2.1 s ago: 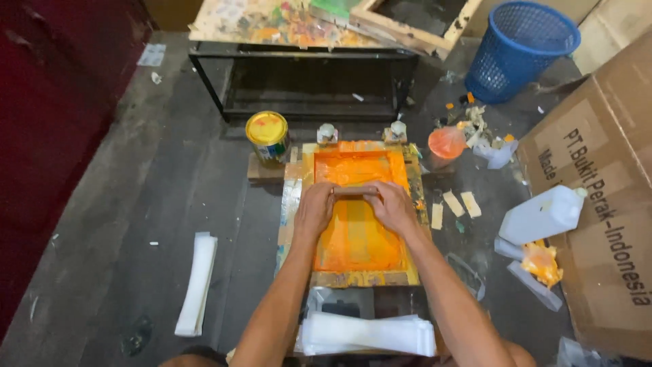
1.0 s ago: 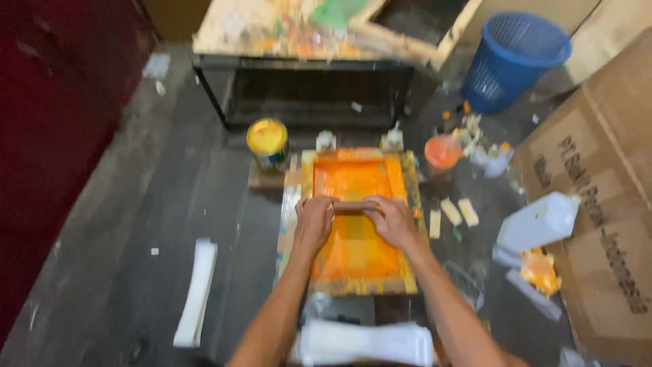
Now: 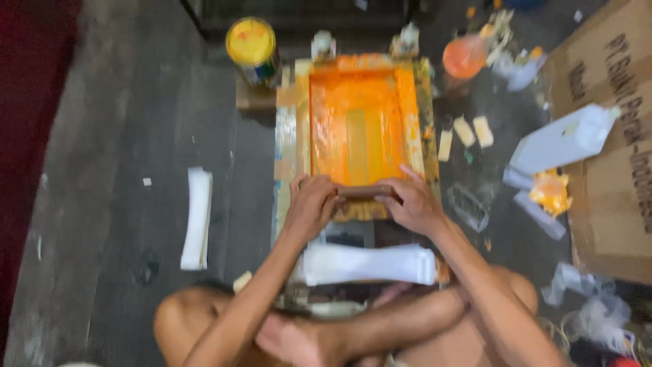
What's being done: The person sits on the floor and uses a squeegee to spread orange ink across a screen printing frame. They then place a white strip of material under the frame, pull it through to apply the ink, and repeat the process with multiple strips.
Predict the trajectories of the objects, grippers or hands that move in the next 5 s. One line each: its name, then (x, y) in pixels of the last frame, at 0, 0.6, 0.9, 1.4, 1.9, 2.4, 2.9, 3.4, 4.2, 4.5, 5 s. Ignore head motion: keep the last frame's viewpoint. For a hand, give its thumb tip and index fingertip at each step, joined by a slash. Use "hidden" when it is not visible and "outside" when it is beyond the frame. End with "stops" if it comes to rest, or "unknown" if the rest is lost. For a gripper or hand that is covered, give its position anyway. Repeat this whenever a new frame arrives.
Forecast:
brown wooden squeegee: (365, 193) (357, 158) (361, 187) (356, 132) (360, 186) (363, 171) (355, 133) (361, 190) (359, 168) (362, 188) (359, 126)
left hand: (337, 195)/(334, 198) (333, 162)/(337, 156) (336, 191)/(339, 184) (332, 137)/(337, 130) (334, 187)/(339, 183) (335, 175)/(337, 175) (332, 137)/(337, 137) (336, 190)/(337, 191) (333, 175)/(337, 171) (334, 189)/(338, 185) (334, 132)/(340, 126)
right hand: (379, 197)/(377, 190) (375, 164)/(372, 157) (380, 193)/(377, 186) (373, 138)/(367, 132) (376, 189)/(374, 182) (374, 175)/(372, 168) (369, 141)/(369, 135) (379, 193)/(378, 191) (371, 174)/(373, 168) (373, 193)/(374, 188) (368, 133)/(369, 124)

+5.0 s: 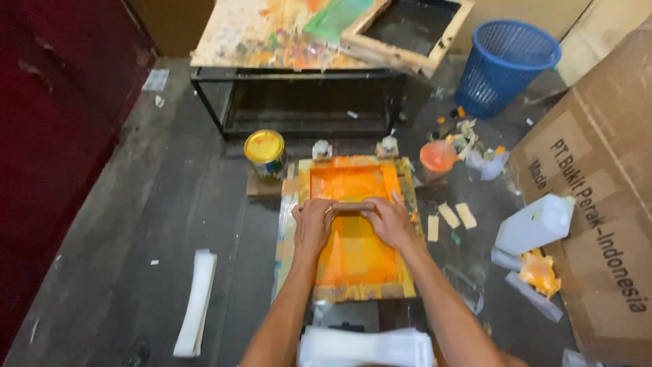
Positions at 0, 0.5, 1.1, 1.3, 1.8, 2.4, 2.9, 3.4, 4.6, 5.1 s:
brown wooden squeegee: (352, 208) (359, 256) (357, 221) (351, 204) (357, 259) (393, 237) (400, 245) stops
wooden screen printing frame with orange ink: (354, 226) (354, 226) (354, 226) (354, 226) (354, 226) (354, 226) (354, 226) (353, 199) (351, 192) (352, 215)
translucent white strip: hidden hidden hidden hidden hidden hidden hidden (355, 258) (345, 299) (371, 307)
left hand: (332, 212)/(337, 207) (335, 261)/(337, 256) (335, 225)/(340, 216) (332, 207)/(335, 204) (339, 264)/(334, 263) (327, 286)/(303, 246) (321, 296)/(298, 257) (315, 239)/(296, 207) (323, 235)/(287, 208) (318, 298)/(300, 268)
right hand: (362, 213)/(362, 206) (371, 264)/(374, 259) (368, 226)/(366, 220) (361, 208)/(361, 204) (369, 266)/(371, 261) (390, 244)/(402, 235) (415, 254)/(427, 246) (358, 312)/(358, 307) (376, 318)/(367, 316) (409, 300)/(405, 291)

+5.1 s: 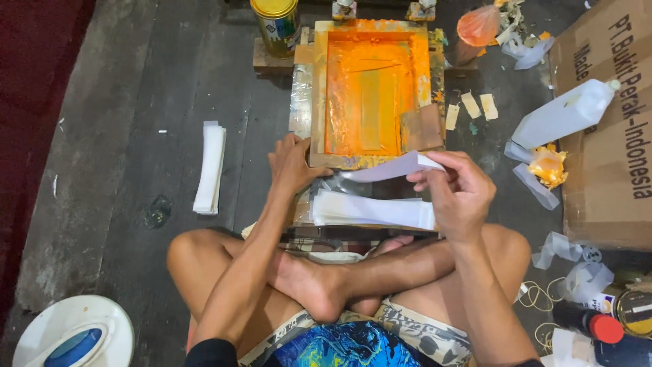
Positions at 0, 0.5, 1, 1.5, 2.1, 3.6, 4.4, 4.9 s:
translucent white strip: (392, 169) (231, 156) (214, 159) (221, 158) (219, 156) hidden hidden hidden
left hand: (331, 175)/(313, 146) (246, 164)/(254, 171) (219, 177)/(221, 180) (214, 164)/(217, 169) (208, 165)/(219, 172) (379, 206)/(380, 190) (364, 206)/(361, 197) (368, 196)/(364, 199)
right hand: (430, 166)/(429, 157) (254, 199)/(240, 196) (228, 167)/(230, 165) (228, 162)/(234, 160) (225, 164)/(233, 160) (406, 196)/(409, 179) (387, 215)/(386, 196) (390, 213)/(394, 200)

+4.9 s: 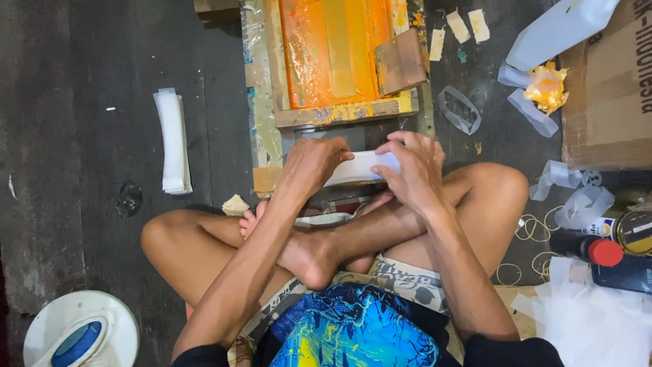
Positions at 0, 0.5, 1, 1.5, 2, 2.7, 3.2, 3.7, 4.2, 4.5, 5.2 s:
wooden screen printing frame with orange ink: (336, 41) (336, 41) (336, 41) (336, 41) (336, 41) outside outside outside outside outside (344, 14)
translucent white strip: (361, 166) (374, 150) (399, 141) (405, 137) (392, 145) (337, 92) (352, 89) (349, 87) (340, 84) (341, 76) (344, 119)
left hand: (348, 155)/(345, 158) (330, 144)/(330, 144) (317, 135)/(306, 117) (335, 184)/(335, 147) (293, 129)/(274, 111) (273, 42)/(243, 20) (273, 40)/(244, 20) (271, 35)/(239, 14) (269, 28)/(238, 7) (269, 27)/(239, 8) (297, 105)/(271, 86)
right hand: (376, 170)/(379, 154) (423, 141)/(430, 119) (456, 131)/(453, 118) (461, 131)/(457, 119) (446, 144)/(428, 134) (328, 165)/(329, 145) (352, 140)/(350, 140) (347, 145)/(348, 146) (346, 153)/(346, 146) (348, 141)/(347, 136) (353, 162)/(348, 156)

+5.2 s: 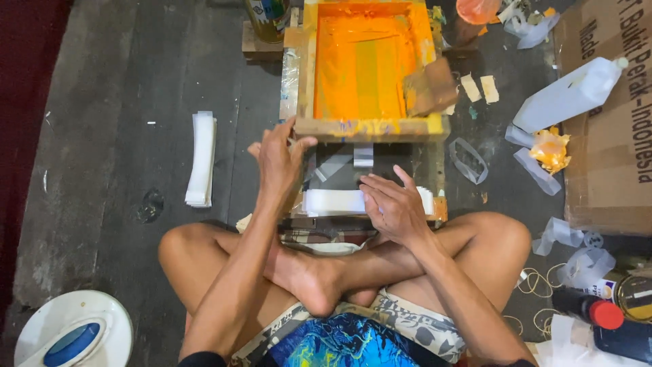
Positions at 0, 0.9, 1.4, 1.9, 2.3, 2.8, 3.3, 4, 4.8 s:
wooden screen printing frame with orange ink: (369, 67) (366, 79) (363, 84) (369, 66) (369, 37) (371, 34) (368, 45) (365, 79) (372, 39)
translucent white strip: (364, 153) (364, 153) (364, 153) (364, 153) (364, 153) (361, 122) (361, 132) stops
left hand: (320, 139)/(298, 120) (316, 159)/(299, 141) (339, 171)/(300, 122) (329, 140)/(288, 97) (329, 82)/(268, 36) (327, 75)/(267, 31) (330, 97)/(273, 52) (332, 161)/(297, 123) (329, 79)/(268, 38)
right hand: (364, 195)/(359, 189) (369, 198)/(366, 187) (375, 184)/(371, 174) (362, 196)/(359, 177) (357, 189)/(358, 174) (353, 182)/(358, 171) (360, 190)/(356, 185) (370, 186)/(364, 189) (358, 185)/(361, 167)

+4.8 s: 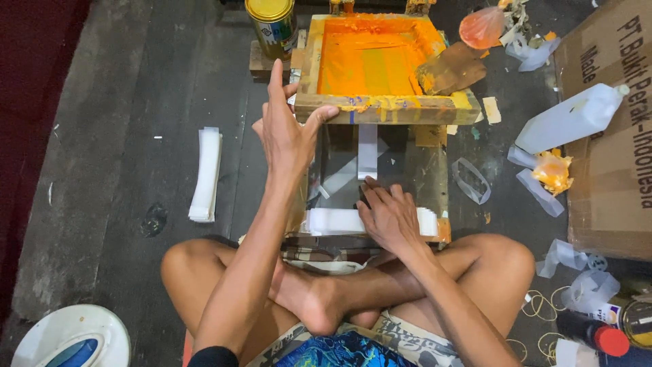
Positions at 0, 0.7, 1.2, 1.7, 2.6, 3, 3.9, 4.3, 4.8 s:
brown wooden squeegee: (451, 69) (451, 69) (451, 69) (404, 107) (368, 155) (371, 80) (370, 148) (364, 83) (365, 156)
wooden screen printing frame with orange ink: (378, 66) (372, 93) stops
translucent white strip: (368, 149) (366, 174) hidden hidden hidden hidden hidden hidden hidden
left hand: (335, 103)/(276, 63) (336, 166)/(294, 125) (339, 161)/(303, 127) (323, 108)/(308, 103) (320, 114)/(307, 108) (325, 117)/(310, 111) (323, 113)/(310, 111) (324, 115)/(310, 113) (322, 113)/(307, 107)
right hand: (361, 204)/(364, 186) (368, 211)/(364, 205) (405, 183)/(399, 180) (398, 127)/(410, 104) (379, 166)/(369, 159) (376, 94)/(366, 84) (381, 159)/(369, 157) (372, 95)/(361, 86) (381, 163)/(366, 158)

